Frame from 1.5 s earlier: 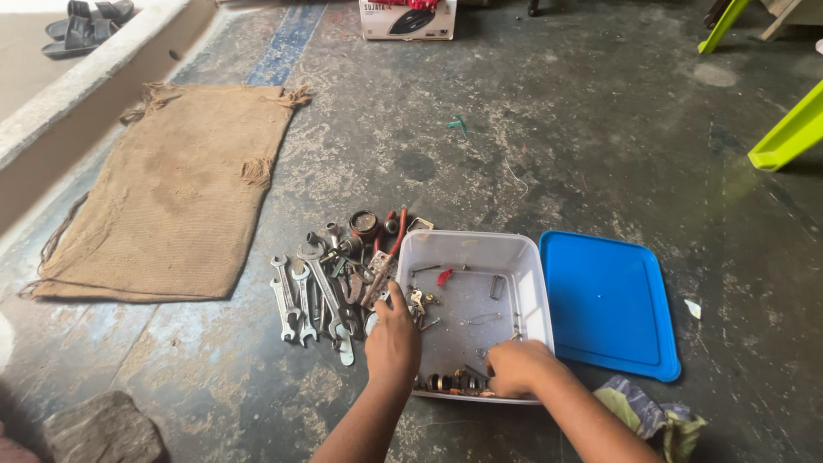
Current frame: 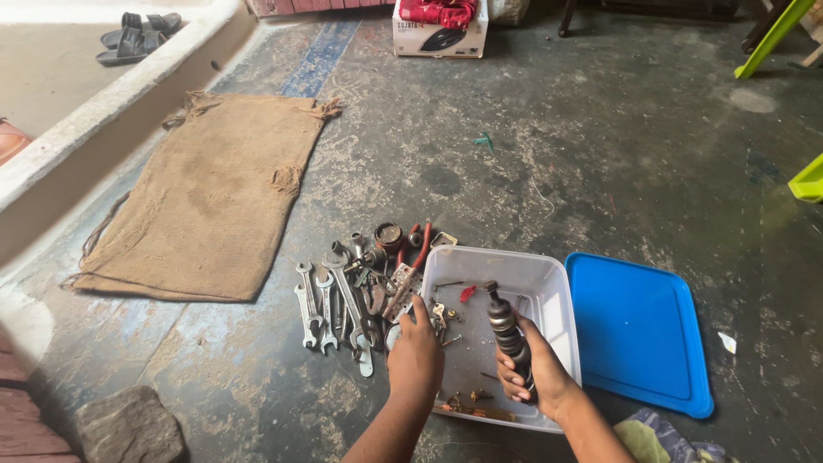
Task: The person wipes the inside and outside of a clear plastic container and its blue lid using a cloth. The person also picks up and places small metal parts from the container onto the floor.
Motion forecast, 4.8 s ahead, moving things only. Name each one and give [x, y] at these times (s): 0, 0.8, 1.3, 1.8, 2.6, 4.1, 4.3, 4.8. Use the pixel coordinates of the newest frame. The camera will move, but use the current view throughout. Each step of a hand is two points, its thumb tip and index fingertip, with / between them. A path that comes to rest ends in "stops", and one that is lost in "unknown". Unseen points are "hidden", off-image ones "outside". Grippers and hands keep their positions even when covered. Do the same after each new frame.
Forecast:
metal camshaft: [509, 337] [415, 277] [399, 260] [385, 287] stops
left hand: [422, 335]/[411, 298] [420, 330]/[408, 313] [437, 331]/[427, 335] [431, 333]/[419, 315] [428, 335]/[411, 294] stops
right hand: [522, 310]/[515, 364] [410, 285]/[419, 252] [383, 282]/[389, 263] [427, 286]/[418, 263] [449, 326]/[457, 317] [455, 279]/[454, 269] [450, 311]/[455, 291] [443, 307]/[447, 305]

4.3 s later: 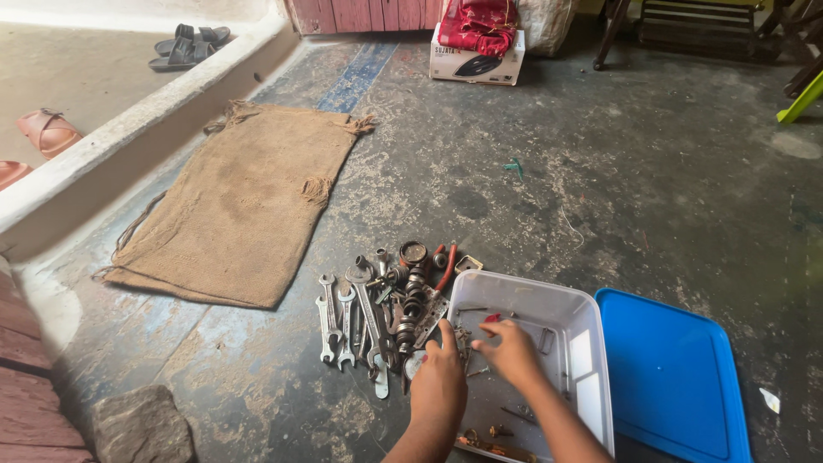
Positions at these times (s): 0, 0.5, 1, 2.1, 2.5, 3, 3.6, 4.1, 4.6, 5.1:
small silver spanner: hidden hidden hidden hidden hidden [477, 376] [493, 305] [391, 312] stops
bunch of small keys: [463, 342] [463, 342] [469, 350] [395, 297] hidden hidden hidden hidden hidden hidden
left hand: [449, 365]/[436, 323] [449, 365]/[437, 322] [455, 367]/[437, 323] [452, 369]/[445, 342] [448, 370]/[437, 322] [461, 375]/[437, 323] [450, 371]/[437, 321] [448, 366]/[435, 322] [453, 371]/[435, 324] [458, 387]/[435, 324]
right hand: [475, 343]/[481, 322] [466, 337]/[471, 335] [462, 354]/[461, 337] [404, 302]/[401, 288] [486, 313]/[480, 304] [466, 382]/[467, 368] [542, 313]/[541, 305] [439, 283]/[437, 266] [479, 396]/[479, 363] [473, 438]/[464, 420]

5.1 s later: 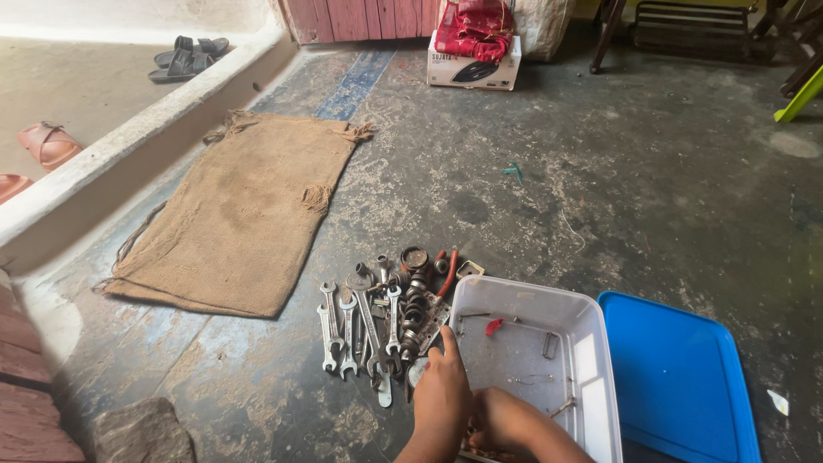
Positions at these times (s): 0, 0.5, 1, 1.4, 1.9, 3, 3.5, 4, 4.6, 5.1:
long metal bolt: [563, 408] [563, 408] [563, 408] [563, 408] [563, 408] [563, 408] [563, 408] [484, 352] [444, 304] hidden
left hand: [462, 394]/[437, 331] [449, 378]/[437, 329] stops
right hand: [478, 446]/[468, 428] [524, 462]/[522, 445] [502, 430]/[493, 424] [502, 335]/[495, 335] [440, 280]/[442, 265] [503, 413]/[505, 395] [495, 454]/[496, 442] [487, 347]/[481, 343] [447, 297]/[450, 294] [543, 359]/[542, 339]

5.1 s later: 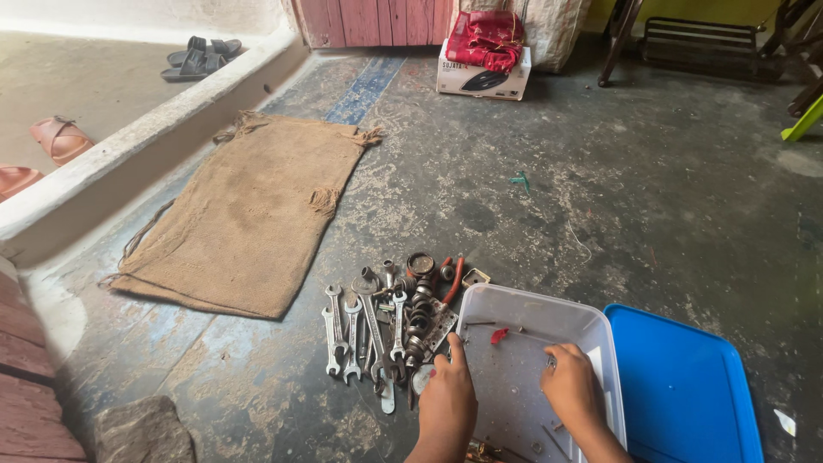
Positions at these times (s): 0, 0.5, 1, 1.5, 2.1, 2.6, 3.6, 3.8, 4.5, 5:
U-shaped metal clip: [552, 360] [531, 380] [532, 378] [532, 378] [532, 378] [532, 378] [533, 377] [516, 350] hidden hidden
thin dark metal rod: [556, 442] [556, 442] [511, 372] [464, 296] hidden hidden hidden hidden hidden hidden
right hand: [550, 370]/[549, 349] [543, 394]/[538, 381] [533, 423]/[528, 412] [460, 300]/[463, 291] [531, 342]/[532, 334] [518, 402]/[519, 400] [527, 389]/[530, 371] [510, 356]/[514, 350] [518, 336]/[519, 325] [504, 391]/[506, 379]

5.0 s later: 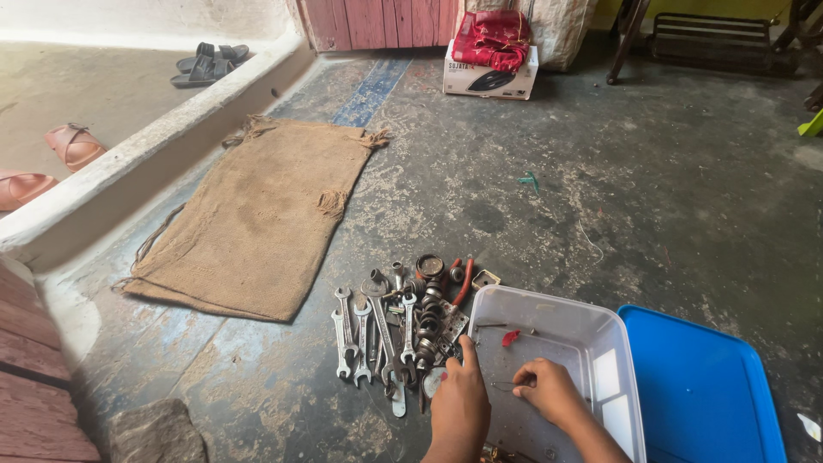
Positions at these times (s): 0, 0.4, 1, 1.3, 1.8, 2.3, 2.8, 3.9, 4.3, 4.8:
small red plastic piece: [511, 338] [511, 338] [511, 338] [511, 338] [507, 346] [526, 315] hidden [364, 353] stops
safety pin: [508, 386] [521, 344] [456, 309] hidden hidden hidden hidden hidden hidden hidden
right hand: [516, 394]/[518, 382] [516, 347]/[522, 340] [458, 310]/[462, 301] [512, 310]/[507, 299] [513, 352]/[512, 346] [532, 324]/[537, 304] [516, 319]/[517, 309] [478, 319]/[468, 306] [551, 376]/[546, 348] [528, 353]/[528, 348]

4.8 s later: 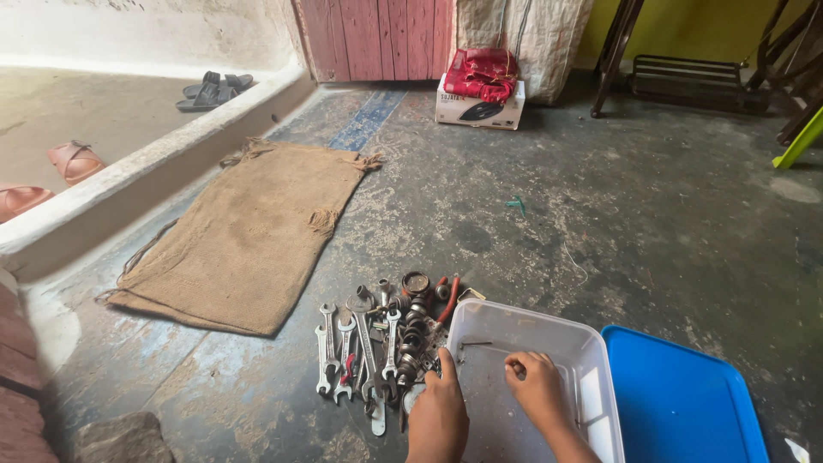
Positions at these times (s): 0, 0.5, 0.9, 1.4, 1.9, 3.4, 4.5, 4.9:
clear plastic container: [531, 390] [531, 390] [531, 390] [531, 390] [531, 390] [551, 394] [554, 405] [554, 405]
long dark nail: [476, 343] [476, 343] [476, 343] hidden hidden [514, 315] hidden hidden
left hand: [448, 401]/[436, 350] [449, 399]/[435, 349] [455, 398]/[435, 349] [449, 399]/[435, 349] [449, 395]/[438, 349] [465, 396]/[456, 353] [467, 399]/[453, 355] [467, 403]/[453, 354]
right hand: [509, 369]/[510, 364] [485, 380]/[479, 359] [466, 394]/[460, 380] [477, 349]/[475, 334] [449, 319]/[450, 302] [513, 327]/[517, 322] outside outside

